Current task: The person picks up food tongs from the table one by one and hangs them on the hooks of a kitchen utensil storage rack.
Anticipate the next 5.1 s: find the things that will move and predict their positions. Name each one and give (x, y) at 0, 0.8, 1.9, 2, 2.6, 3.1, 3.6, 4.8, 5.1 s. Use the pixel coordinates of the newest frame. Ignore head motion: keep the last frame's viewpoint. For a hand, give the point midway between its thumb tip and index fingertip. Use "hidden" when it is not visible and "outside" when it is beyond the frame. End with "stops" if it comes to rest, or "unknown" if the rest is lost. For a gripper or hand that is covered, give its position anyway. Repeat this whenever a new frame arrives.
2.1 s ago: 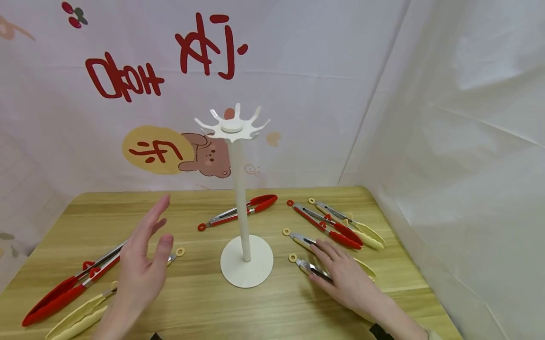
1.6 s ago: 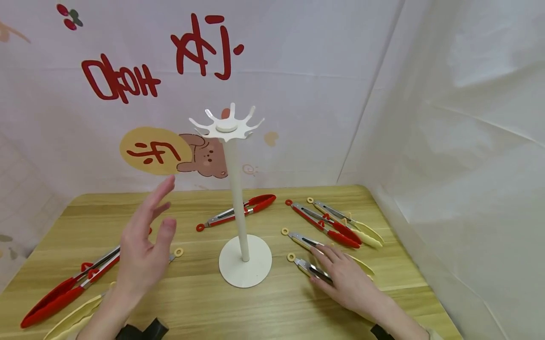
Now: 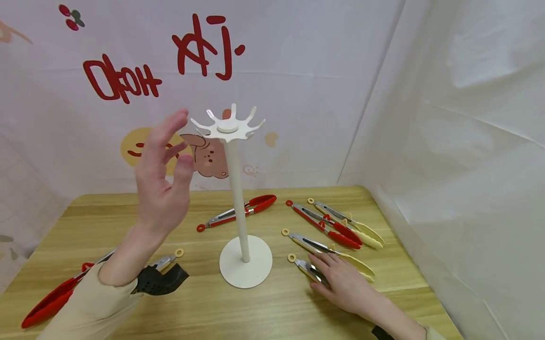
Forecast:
small yellow tongs: (318, 275) (318, 275) (320, 278) (320, 278) (319, 278) (318, 278) (308, 269) (293, 250) (293, 233)
left hand: (188, 133) (210, 126) (218, 129) (217, 129) (218, 129) (215, 127) (207, 116) (206, 128) (214, 123)
right hand: (310, 271) (314, 275) (316, 278) (315, 278) (315, 278) (310, 276) (296, 264) (280, 237) (280, 222)

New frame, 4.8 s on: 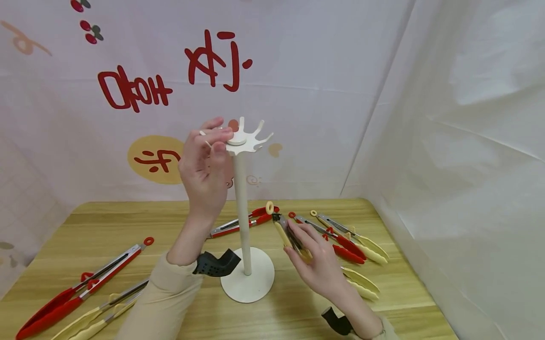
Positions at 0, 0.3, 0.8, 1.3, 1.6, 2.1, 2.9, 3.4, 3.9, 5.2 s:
small yellow tongs: (300, 248) (298, 234) (289, 222) (292, 211) (298, 204) (299, 193) (303, 176) stops
left hand: (227, 139) (233, 134) (226, 131) (232, 133) (239, 131) (238, 132) (241, 129) stops
right hand: (286, 237) (286, 223) (277, 210) (283, 199) (290, 192) (291, 182) (298, 165) (298, 162) (298, 160) (295, 164)

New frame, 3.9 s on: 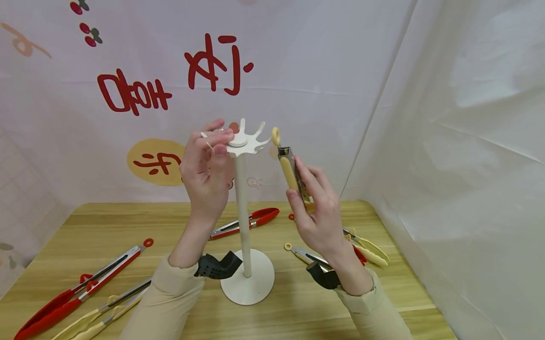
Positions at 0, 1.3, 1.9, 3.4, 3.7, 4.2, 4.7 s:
small yellow tongs: (296, 188) (294, 192) (292, 195) (289, 192) (288, 193) (284, 193) (280, 194)
right hand: (291, 175) (288, 180) (286, 182) (283, 180) (281, 181) (278, 182) (274, 187)

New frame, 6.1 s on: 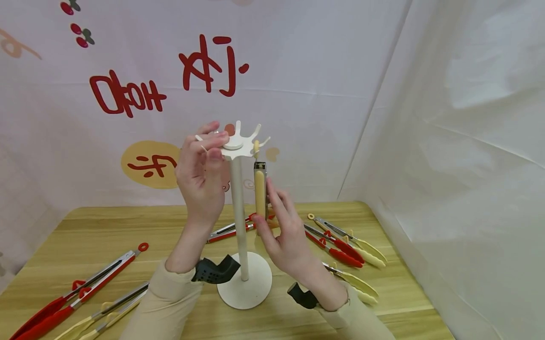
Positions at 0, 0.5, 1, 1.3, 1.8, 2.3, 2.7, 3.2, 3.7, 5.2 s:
right hand: (259, 199) (255, 200) (251, 201) (251, 202) (253, 203) (252, 203) (251, 204) (251, 206) (253, 210) (286, 220)

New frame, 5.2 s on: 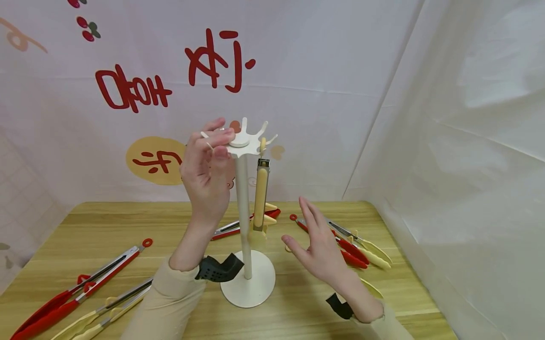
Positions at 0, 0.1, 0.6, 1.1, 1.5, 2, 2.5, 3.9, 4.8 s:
left hand: (229, 143) (229, 143) (228, 141) (230, 142) (239, 144) (238, 140) (239, 139) (236, 139) (232, 137)
right hand: (291, 219) (294, 219) (300, 224) (308, 230) (311, 234) (314, 245) (315, 254) (324, 266) (327, 272)

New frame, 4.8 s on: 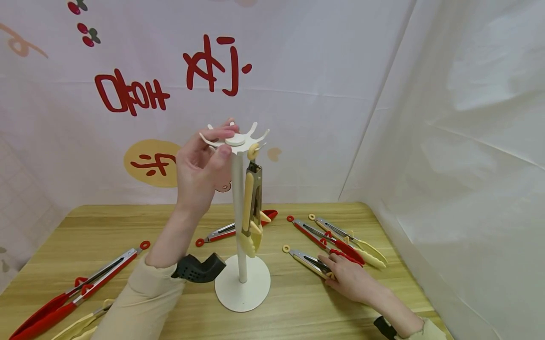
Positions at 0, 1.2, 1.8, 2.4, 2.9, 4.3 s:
small yellow tongs: (328, 272) (328, 272) (327, 272) (327, 272) (326, 265) (318, 252)
right hand: (323, 271) (322, 272) (323, 271) (322, 271) (319, 263) (309, 248)

